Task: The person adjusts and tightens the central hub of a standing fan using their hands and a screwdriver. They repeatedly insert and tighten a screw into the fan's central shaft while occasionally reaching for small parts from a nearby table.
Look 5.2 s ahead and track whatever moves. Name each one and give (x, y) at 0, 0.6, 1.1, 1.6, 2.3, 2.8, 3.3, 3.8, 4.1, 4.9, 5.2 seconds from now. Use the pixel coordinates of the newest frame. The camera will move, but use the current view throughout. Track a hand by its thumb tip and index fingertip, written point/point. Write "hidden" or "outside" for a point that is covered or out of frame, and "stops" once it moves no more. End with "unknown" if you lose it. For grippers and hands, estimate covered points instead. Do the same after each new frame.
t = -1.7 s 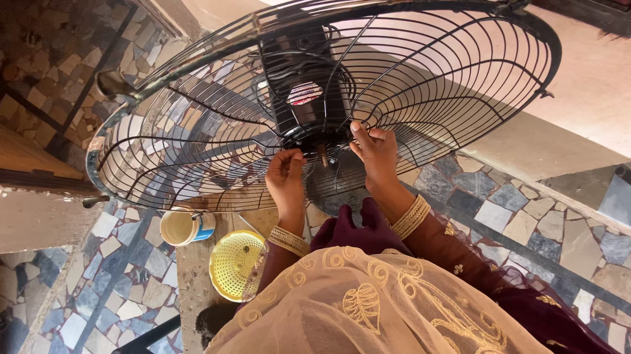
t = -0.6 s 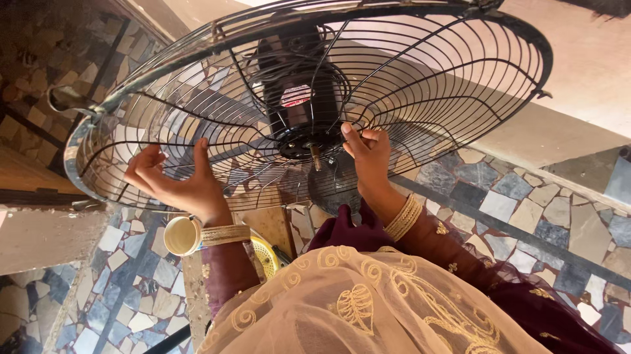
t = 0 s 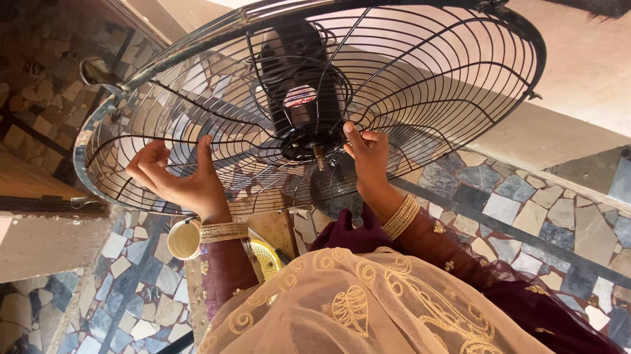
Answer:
black wire fan grille: (310, 106) (314, 105) (317, 111) (335, 152) (329, 156) (312, 153) (301, 151) (303, 129) (299, 119) (305, 110) (305, 109)
small metal screw: hidden hidden hidden hidden hidden hidden hidden hidden (304, 189) (325, 137) (327, 136)
left hand: (207, 133)/(167, 145) (211, 135)/(171, 143) (279, 246)/(275, 246) (261, 266)/(259, 262) (274, 250)/(273, 254) (270, 254)/(271, 251) (272, 253)/(269, 254) (253, 238)/(250, 233) (303, 196)/(295, 190) (328, 138)/(322, 138) (330, 138)/(324, 142)
right hand: (350, 127)/(361, 133) (354, 125)/(366, 133) (366, 115)/(377, 122) (397, 124)/(397, 124) (393, 132)/(394, 135) (365, 128)/(368, 134) (359, 124)/(362, 132) (357, 121)/(368, 128) (348, 120)/(361, 129) (343, 125)/(356, 133) (342, 124)/(351, 138)

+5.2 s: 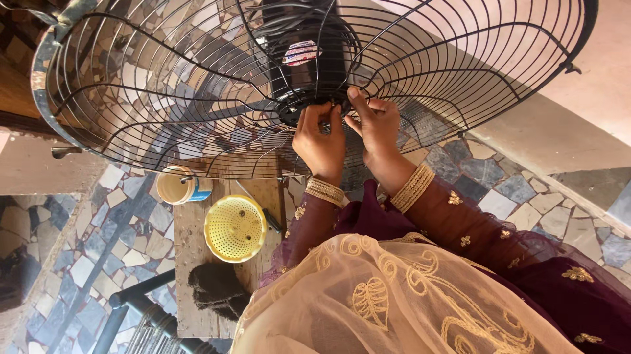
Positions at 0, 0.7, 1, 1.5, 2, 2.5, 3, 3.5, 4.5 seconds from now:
left hand: (335, 105)/(328, 109) (335, 101)/(330, 105) (335, 103)/(332, 101) (339, 98)/(311, 99) (338, 100)/(334, 99) (338, 102)/(331, 105) (338, 102)/(332, 103) (339, 103)/(332, 114) (339, 109)/(333, 114)
right hand: (351, 91)/(358, 109) (353, 89)/(369, 97) (353, 89)/(368, 98) (353, 89)/(368, 100) stops

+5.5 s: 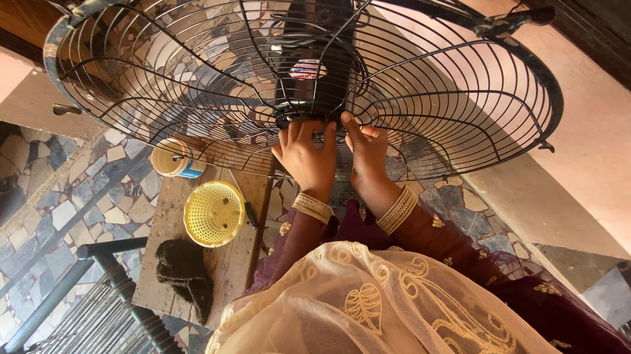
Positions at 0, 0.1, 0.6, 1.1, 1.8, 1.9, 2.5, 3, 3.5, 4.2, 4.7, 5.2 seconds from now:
black wire fan grille: (308, 83) (306, 81) (313, 88) (331, 128) (335, 130) (336, 129) (335, 120) stops
left hand: (328, 121)/(320, 128) (327, 121)/(321, 131) (311, 134)/(311, 141) (274, 201)/(277, 205) (260, 242)/(263, 243) (264, 241)/(266, 243) (276, 237)/(277, 239) (297, 219)/(294, 219) (281, 216)/(279, 216) (206, 163)/(204, 164) stops
right hand: (347, 119)/(360, 126) (347, 118)/(360, 125) (350, 120)/(361, 147) (359, 120)/(366, 134) (364, 122)/(363, 128) (363, 122)/(363, 126) (359, 134)/(371, 126) (334, 187)/(334, 185) (296, 202)/(296, 201) (282, 204)/(281, 205) (271, 196)/(274, 197) (269, 193)/(272, 192)

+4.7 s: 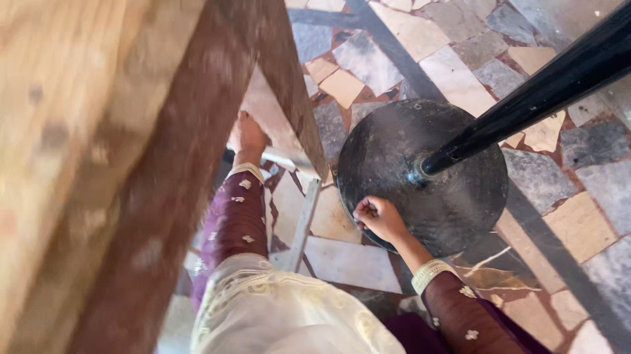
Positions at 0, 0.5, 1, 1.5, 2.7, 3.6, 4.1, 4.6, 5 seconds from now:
left hand: (263, 125)/(256, 117) (263, 128)/(255, 122) (245, 127)/(240, 119) (242, 113)/(237, 110) (247, 107)/(242, 103) (382, 257)/(377, 253) outside unknown
right hand: (354, 212)/(357, 213) (353, 209)/(357, 208) (334, 175)/(338, 172) (333, 192)/(336, 192) (342, 235)/(345, 237) (388, 260)/(384, 264) outside unknown

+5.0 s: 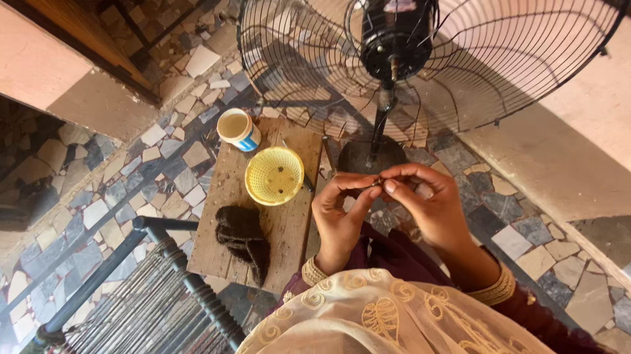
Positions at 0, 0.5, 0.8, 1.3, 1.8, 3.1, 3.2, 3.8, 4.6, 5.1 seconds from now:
small metal screw: (378, 182) (395, 150) (408, 122) (425, 113) (433, 106) (426, 113) (427, 112) (427, 128) (401, 91) (402, 88)
small metal washer: (382, 182) (396, 154) (415, 128) (428, 109) (437, 101) (427, 113) (428, 111) hidden hidden hidden
left hand: (377, 190)/(370, 182) (395, 156)/(391, 147) (406, 128)/(401, 115) (428, 115)/(424, 102) (437, 110)/(429, 99) (419, 124)/(418, 113) (421, 120)/(419, 110) (422, 137)/(422, 130) (403, 96)/(396, 93) (404, 92)/(397, 90)
right hand: (389, 187)/(384, 176) (401, 155)/(394, 148) (423, 124)/(417, 122) (444, 100)/(431, 101) (445, 106)/(437, 102) (436, 118)/(434, 111) (432, 116)/(433, 108) (437, 126)/(432, 120) (437, 77)/(425, 88) (444, 69)/(432, 78)

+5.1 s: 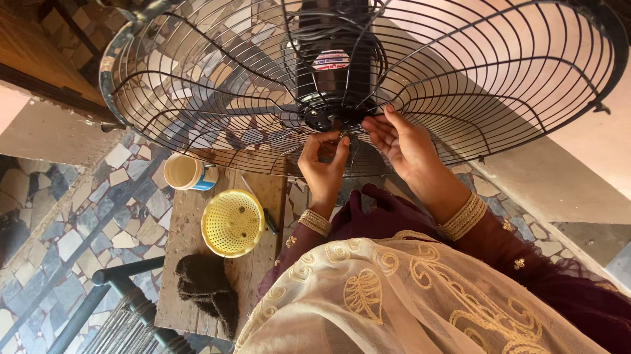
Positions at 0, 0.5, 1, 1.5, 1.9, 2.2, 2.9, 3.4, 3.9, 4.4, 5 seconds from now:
black wire fan grille: (355, 81) (350, 78) (341, 76) (345, 77) (344, 75) (351, 78) (345, 81) (345, 84) (341, 87) (335, 94) (333, 94)
small metal screw: (343, 134) (338, 131) (298, 108) (301, 106) (306, 108) (341, 133) (354, 121) stops
left hand: (345, 138)/(337, 137) (341, 135)/(333, 134) (303, 112)/(295, 110) (304, 110)/(297, 105) (309, 114)/(302, 108) (346, 138)/(336, 130) (355, 125)/(346, 120) (355, 123)/(347, 120) (353, 125)/(347, 121) (352, 127)/(344, 123) (351, 128)/(346, 126)
right hand: (389, 109)/(378, 117) (383, 108)/(376, 116) (380, 110)/(369, 119) (380, 111)/(369, 120) (382, 113)/(371, 121) (387, 114)/(377, 121) (384, 118)/(373, 126) (385, 120)/(375, 128) (381, 122)/(373, 129) (378, 126)/(371, 131) (378, 128)/(370, 132)

